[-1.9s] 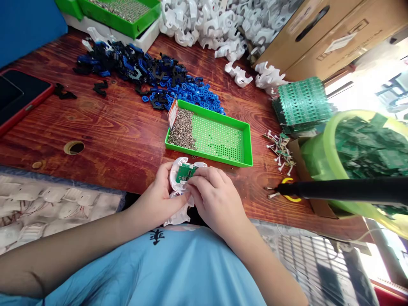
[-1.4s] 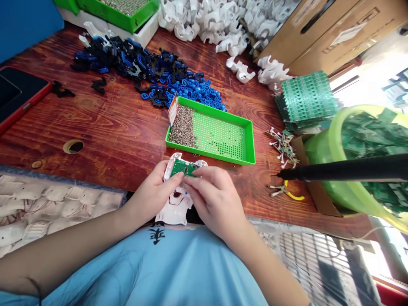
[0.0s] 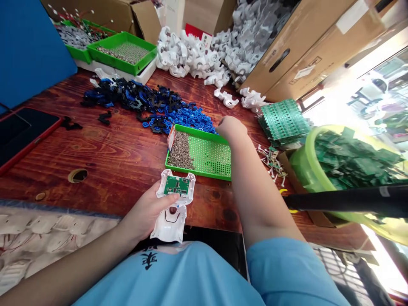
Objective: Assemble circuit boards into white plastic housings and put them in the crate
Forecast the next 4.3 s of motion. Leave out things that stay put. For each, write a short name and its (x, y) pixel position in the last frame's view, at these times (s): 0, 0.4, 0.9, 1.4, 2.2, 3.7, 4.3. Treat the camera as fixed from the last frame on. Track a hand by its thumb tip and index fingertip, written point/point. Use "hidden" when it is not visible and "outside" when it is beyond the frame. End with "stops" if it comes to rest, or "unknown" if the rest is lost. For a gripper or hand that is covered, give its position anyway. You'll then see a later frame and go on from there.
white plastic housing: (173, 206) (173, 204) (175, 208) (176, 206) (178, 202) (183, 199) (179, 203)
blue plastic insert: hidden hidden (176, 208) (177, 212) (179, 208) (187, 207) (183, 211)
left hand: (183, 192)/(180, 181) (173, 198)/(179, 182) (174, 198)/(182, 181) (177, 196)/(183, 180) (179, 196)/(181, 175) unknown
right hand: (218, 129)/(219, 128) (215, 127)/(218, 125) (183, 214)/(177, 209) (179, 219)/(180, 219) (178, 212)/(181, 212) (189, 210)/(187, 204) (188, 214)/(187, 209)

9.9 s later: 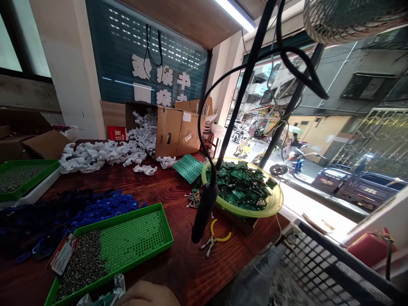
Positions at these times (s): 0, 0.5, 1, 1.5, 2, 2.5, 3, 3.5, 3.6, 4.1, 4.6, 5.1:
small circuit board with wire: hidden (130, 282) (146, 284) (144, 283) (102, 295) outside outside outside outside outside outside outside

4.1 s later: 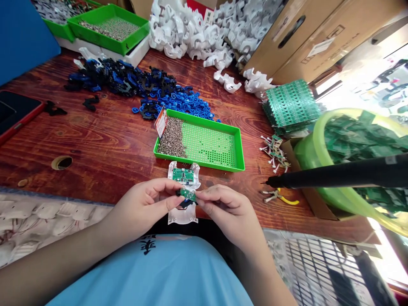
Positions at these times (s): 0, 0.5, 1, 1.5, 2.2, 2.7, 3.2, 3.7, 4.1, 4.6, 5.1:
white plastic housing: (183, 194) (183, 194) (183, 194) (183, 194) (183, 194) (183, 194) (183, 194) (183, 194) (185, 194) (188, 200) (188, 201)
small circuit board with wire: (187, 195) (182, 189) (180, 186) (178, 183) (178, 185) (177, 190) (169, 208) (188, 177) (186, 197) (187, 207) (183, 208)
black plastic bracket: (186, 203) (181, 198) (179, 196) (177, 194) (177, 196) (179, 201) (171, 219) (188, 187) (186, 206) (189, 214) (185, 215)
left hand: (188, 195)/(190, 191) (184, 189)/(181, 184) (180, 187)/(178, 183) (178, 186)/(176, 183) (181, 187)/(177, 183) (178, 193)/(175, 195) (164, 211)/(172, 192) (166, 206)/(175, 192) (182, 208)/(189, 193) (193, 215)/(187, 187) (189, 208)/(184, 186)
right hand: (201, 201)/(195, 198) (187, 211)/(187, 190) (184, 206)/(186, 184) (179, 204)/(182, 177) (178, 204)/(183, 187) (181, 208)/(183, 189) (174, 226)/(176, 204) (191, 192)/(193, 175) (191, 213)/(188, 194) (192, 220)/(190, 205) (190, 224)/(188, 204)

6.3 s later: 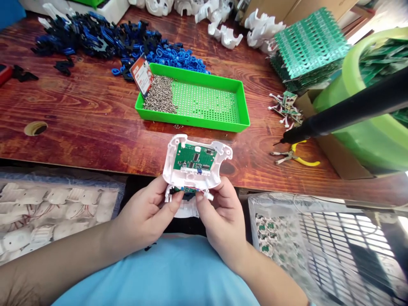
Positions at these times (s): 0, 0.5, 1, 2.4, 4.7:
white plastic housing: (191, 177) (188, 185) (211, 162) (195, 160) (194, 161)
large green circuit board: (194, 158) (191, 157) (205, 135) (186, 131) (185, 132)
small circuit board with wire: (186, 190) (186, 193) (210, 167) (196, 163) (195, 165)
black plastic bracket: (187, 196) (190, 203) (219, 175) (205, 165) (203, 167)
black electric screwdriver: (347, 108) (347, 108) outside outside outside
left hand: (186, 193)/(193, 170) (197, 194)/(200, 178) (227, 164)/(227, 163) (204, 154)/(212, 159) (202, 158)/(209, 162)
right hand: (198, 194)/(198, 190) (199, 197)/(201, 198) (404, 69)/outside outside/(224, 23) unknown

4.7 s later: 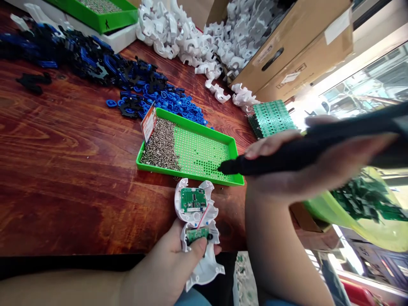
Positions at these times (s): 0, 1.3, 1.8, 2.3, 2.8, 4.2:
black plastic bracket: (208, 238) (205, 238) (205, 238) (204, 240) (204, 238) (198, 240)
black electric screwdriver: (319, 146) hidden (311, 258) hidden (365, 156) (355, 195)
left hand: (211, 233)/(209, 226) (207, 230)/(207, 208) (208, 231)/(204, 201) (207, 229)/(204, 205) (211, 233)/(207, 217) (214, 242)/(211, 222)

